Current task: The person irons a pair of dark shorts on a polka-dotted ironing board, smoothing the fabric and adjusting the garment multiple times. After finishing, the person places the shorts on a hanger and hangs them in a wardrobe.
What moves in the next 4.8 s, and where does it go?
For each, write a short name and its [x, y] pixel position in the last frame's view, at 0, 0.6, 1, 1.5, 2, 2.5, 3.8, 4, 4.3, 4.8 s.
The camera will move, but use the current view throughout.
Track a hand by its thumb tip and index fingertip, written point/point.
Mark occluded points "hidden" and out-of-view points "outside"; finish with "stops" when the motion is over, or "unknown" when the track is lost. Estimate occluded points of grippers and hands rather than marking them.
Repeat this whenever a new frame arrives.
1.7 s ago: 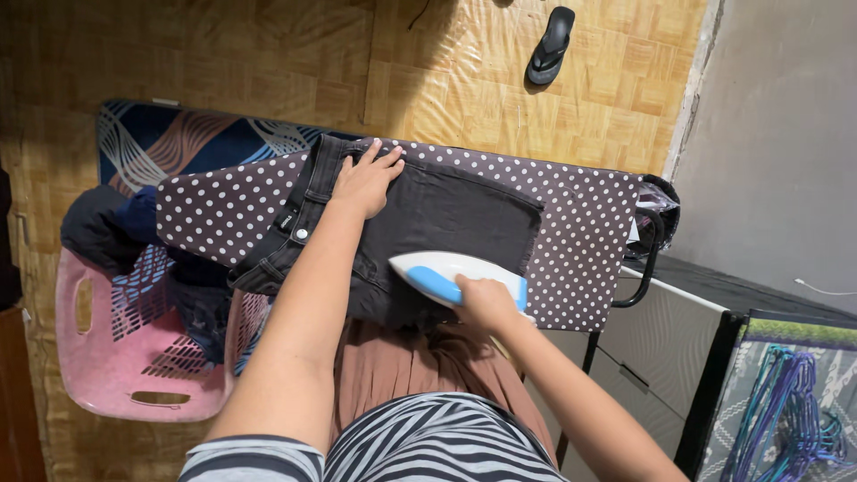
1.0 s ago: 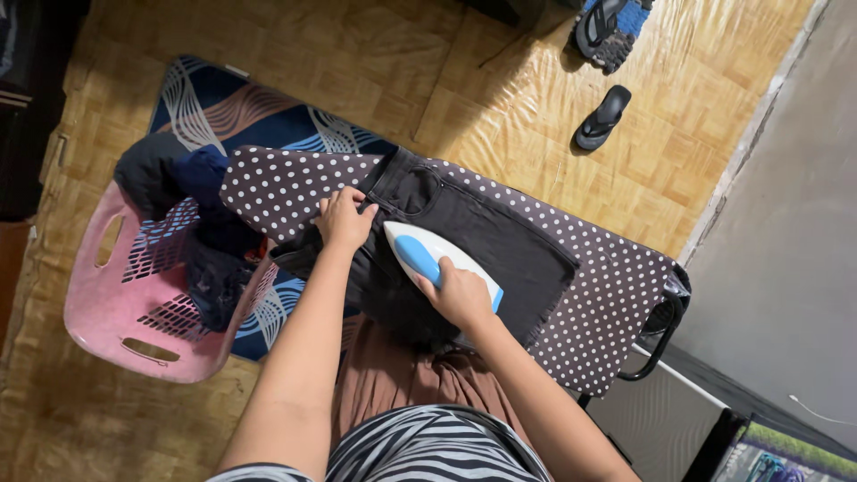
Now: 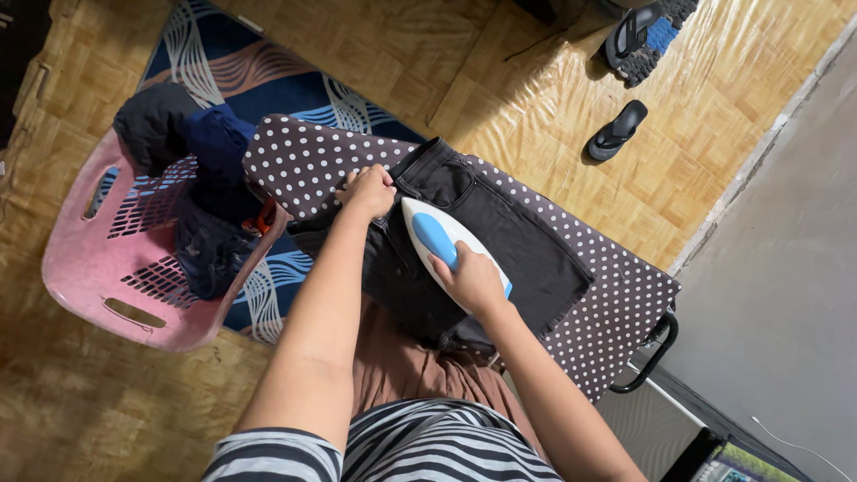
white and blue iron: [451, 249] [503, 301] [576, 303] [646, 312] [605, 326] [625, 355] stops
dark shorts: [449, 244] [445, 249] [454, 260] [489, 307] [544, 444] outside outside outside outside outside
left hand: [394, 191]/[389, 185] [395, 192]/[390, 183] [404, 209]/[375, 182] [440, 295]/[421, 266] [566, 456]/[569, 419] outside outside outside outside outside
right hand: [433, 261]/[458, 263] [497, 313]/[518, 315] [585, 302]/[602, 313] [630, 326]/[641, 323] [576, 342]/[584, 339] outside outside outside outside outside

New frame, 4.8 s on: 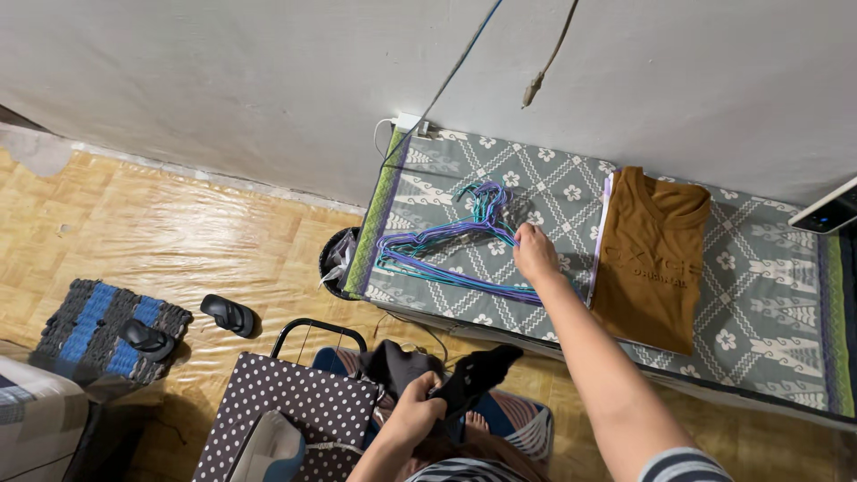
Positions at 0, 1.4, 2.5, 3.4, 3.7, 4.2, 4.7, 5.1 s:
dark shorts: [442, 380] [430, 386] [456, 340] [470, 346] [454, 338] [460, 355] [489, 410] outside
purple wire hanger: hidden hidden [484, 262] [466, 274] [414, 263] [391, 292] [419, 327] outside
left hand: [444, 407]/[442, 394] [428, 408]/[429, 394] [498, 293]/[489, 303] [460, 310]/[463, 316] [421, 304]/[428, 309] [411, 332]/[420, 334] [453, 405]/[464, 407] outside
right hand: [516, 246]/[518, 237] [518, 239]/[523, 227] [522, 248]/[517, 253] [536, 234]/[536, 230] [547, 232]/[546, 228] [528, 247]/[524, 232] [429, 260]/[417, 268] [389, 440]/[376, 455]

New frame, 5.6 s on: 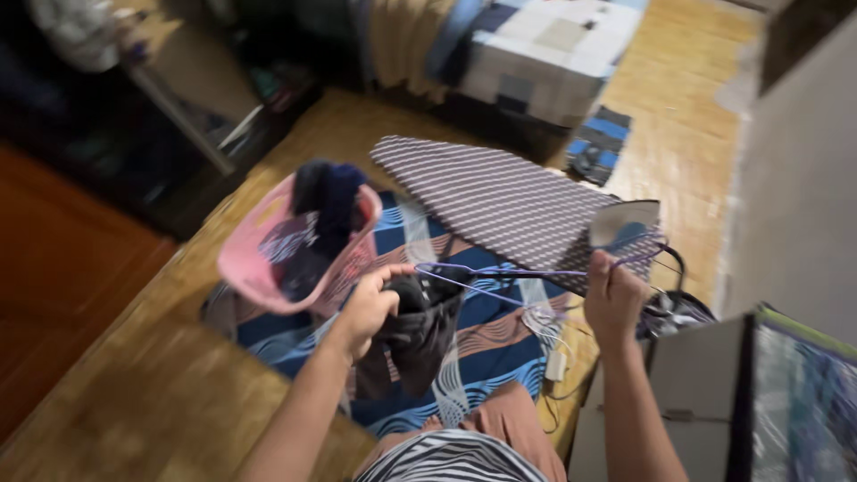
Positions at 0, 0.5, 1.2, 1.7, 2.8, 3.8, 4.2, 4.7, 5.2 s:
dark shorts: [412, 328] [303, 324] [141, 247] [77, 254] outside [166, 3] [259, 2] outside outside
purple wire hanger: [536, 278] [370, 238] [152, 120] outside outside outside outside outside outside
left hand: [395, 307]/[416, 274] [286, 285]/[290, 236] [84, 172]/[74, 150] outside outside outside outside outside outside
right hand: [599, 256]/[596, 283] [349, 223]/[356, 228] [204, 250]/[188, 205] [118, 147]/[121, 126] outside outside outside outside outside

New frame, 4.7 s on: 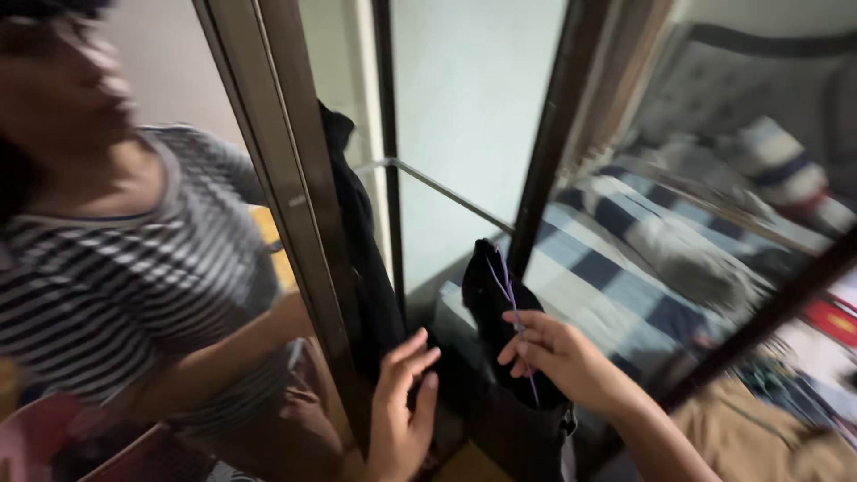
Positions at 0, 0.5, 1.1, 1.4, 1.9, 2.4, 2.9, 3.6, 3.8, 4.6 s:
dark shorts: [516, 341] [460, 218] [442, 147] [457, 164] [457, 164] hidden hidden hidden hidden hidden
purple wire hanger: [517, 321] [434, 86] [338, 7] [338, 42] hidden hidden hidden hidden hidden hidden
left hand: [433, 374]/[434, 351] [454, 296]/[447, 273] [440, 289]/[430, 273] [445, 307]/[431, 290] [419, 389]/[409, 376] outside outside outside outside outside
right hand: [521, 340]/[506, 315] [449, 89]/[432, 71] outside [350, 37]/[345, 4] [426, 262]/[412, 250] outside outside outside outside outside

